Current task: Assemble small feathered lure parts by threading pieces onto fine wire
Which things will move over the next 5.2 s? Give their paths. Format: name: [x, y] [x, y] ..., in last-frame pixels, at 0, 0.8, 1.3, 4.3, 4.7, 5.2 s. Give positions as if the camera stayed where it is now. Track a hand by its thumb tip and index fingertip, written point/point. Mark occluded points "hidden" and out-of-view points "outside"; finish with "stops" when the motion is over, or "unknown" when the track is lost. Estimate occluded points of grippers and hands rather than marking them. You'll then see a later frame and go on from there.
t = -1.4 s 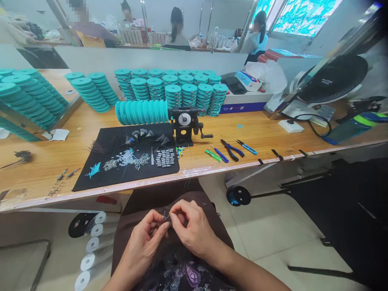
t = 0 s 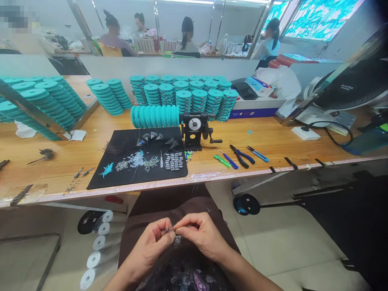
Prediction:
small dark tuft of wired pieces: [170, 232] [171, 227] [163, 233] [175, 151] stops
bunch of blue-gray beads on wires: [172, 144] [172, 144] [172, 144] [173, 161] [174, 212] [175, 216]
left hand: [177, 231]/[167, 240] [187, 238]/[183, 223] [176, 230]/[176, 234] [175, 164]/[175, 163] [181, 212]/[179, 223] [183, 217]/[181, 230]
right hand: [176, 231]/[173, 231] [184, 217]/[185, 222] [182, 227]/[178, 225] [199, 207]/[200, 213] [194, 207]/[195, 215] [188, 216]/[186, 220]

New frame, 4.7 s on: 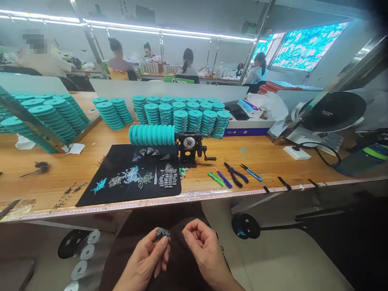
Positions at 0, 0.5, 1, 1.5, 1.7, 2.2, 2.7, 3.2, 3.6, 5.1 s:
bunch of blue-gray beads on wires: [162, 234] [162, 240] [162, 242] [164, 241] [164, 241] [163, 241] [163, 242] [163, 243] [163, 244] [162, 246]
left hand: [170, 235]/[168, 248] [171, 241]/[169, 256] [172, 242]/[170, 256] [175, 244]/[172, 257] [176, 244]/[172, 259] [175, 242]/[171, 258] [175, 243]/[171, 258] [175, 244]/[171, 260] [177, 245]/[171, 259] [181, 255]/[177, 246]
right hand: [183, 230]/[185, 238] [177, 240]/[175, 244] [178, 237]/[177, 245] [179, 238]/[178, 246] [178, 239]/[178, 247] [179, 238]/[179, 245] [178, 238]/[179, 246] [178, 241]/[178, 249] [175, 245]/[175, 249] [179, 234]/[182, 244]

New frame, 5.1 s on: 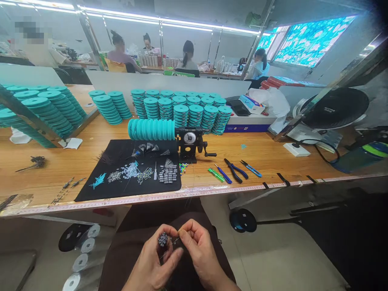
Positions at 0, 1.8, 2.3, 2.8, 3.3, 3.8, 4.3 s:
bunch of blue-gray beads on wires: [163, 241] [146, 257] [152, 190] [166, 196] [155, 229] stops
left hand: [182, 249]/[178, 240] [170, 257]/[163, 268] [166, 190]/[163, 192] [179, 198]/[177, 200] [172, 224]/[177, 226] [174, 227]/[177, 229] [174, 228]/[176, 231]
right hand: [180, 229]/[183, 238] [229, 234]/[222, 235] [199, 217]/[199, 226] [199, 216]/[198, 223] [181, 240]/[185, 247] [176, 239]/[185, 247] [176, 239]/[184, 248]

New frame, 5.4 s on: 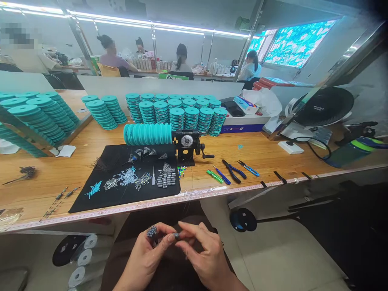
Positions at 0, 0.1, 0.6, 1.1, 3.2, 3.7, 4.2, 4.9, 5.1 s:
bunch of blue-gray beads on wires: [152, 233] [151, 233] [152, 239] [155, 241] [160, 157] [162, 161] stops
bunch of blue-gray beads on wires: [163, 157] [163, 157] [163, 157] [163, 157] hidden hidden [152, 150] [169, 237] [166, 242]
left hand: [176, 233]/[176, 240] [175, 231]/[175, 237] [175, 237]/[175, 239] [175, 238]/[174, 239] [164, 157]/[161, 157] [161, 157]/[159, 153] [160, 157]/[157, 154] [177, 244]/[177, 247] [178, 247]/[178, 254]
right hand: [178, 242]/[177, 226] [180, 245]/[180, 226] [187, 235]/[182, 244] [185, 237]/[178, 234] unknown

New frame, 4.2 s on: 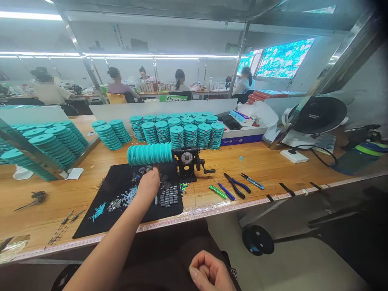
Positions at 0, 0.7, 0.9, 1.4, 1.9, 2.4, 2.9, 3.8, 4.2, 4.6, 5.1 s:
bunch of blue-gray beads on wires: [154, 168] [171, 266] [167, 272] [161, 279] [162, 279] [164, 278] [162, 279] [164, 278] [164, 280] [166, 279] [170, 277]
left hand: [162, 175]/[159, 172] [179, 272]/[181, 276] [180, 276]/[181, 285] [181, 275]/outside [182, 276]/outside [183, 279]/outside [184, 280]/outside [185, 281]/outside [182, 281]/outside [186, 283]/outside [187, 282]/outside
right hand: [186, 267]/[192, 275] [188, 264]/[188, 271] [186, 266]/[185, 274] [186, 270]/[185, 277] [185, 271]/[186, 279] [183, 278]/[183, 284] [185, 275]/[186, 283] [185, 277]/[185, 285] [186, 275]/[186, 283] [185, 279]/[185, 285] [186, 280]/[187, 288]

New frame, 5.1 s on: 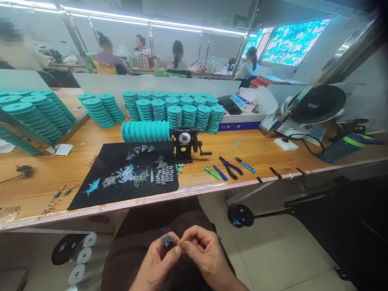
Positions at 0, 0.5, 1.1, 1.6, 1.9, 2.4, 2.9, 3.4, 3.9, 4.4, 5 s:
bunch of blue-gray beads on wires: [167, 240] [168, 240] [161, 246] [156, 245] [142, 231] [153, 210] [150, 158] stops
left hand: [182, 244]/[178, 255] [186, 244]/[177, 256] [184, 242]/[179, 252] [184, 242]/[178, 252] [172, 233]/[166, 246] [175, 211]/[170, 218] [155, 161]/[151, 152] [201, 233]/[202, 240] [158, 185]/[160, 188] [158, 165]/[158, 167] [163, 175]/[165, 175]
right hand: [181, 243]/[181, 249] [185, 238]/[187, 246] [187, 234]/[187, 242] [186, 249]/[184, 250] [196, 236]/[195, 237] [195, 225]/[197, 234] [212, 215]/[211, 217] [201, 220]/[200, 222] [194, 228]/[193, 237] [193, 234]/[194, 242] [190, 237]/[193, 244]

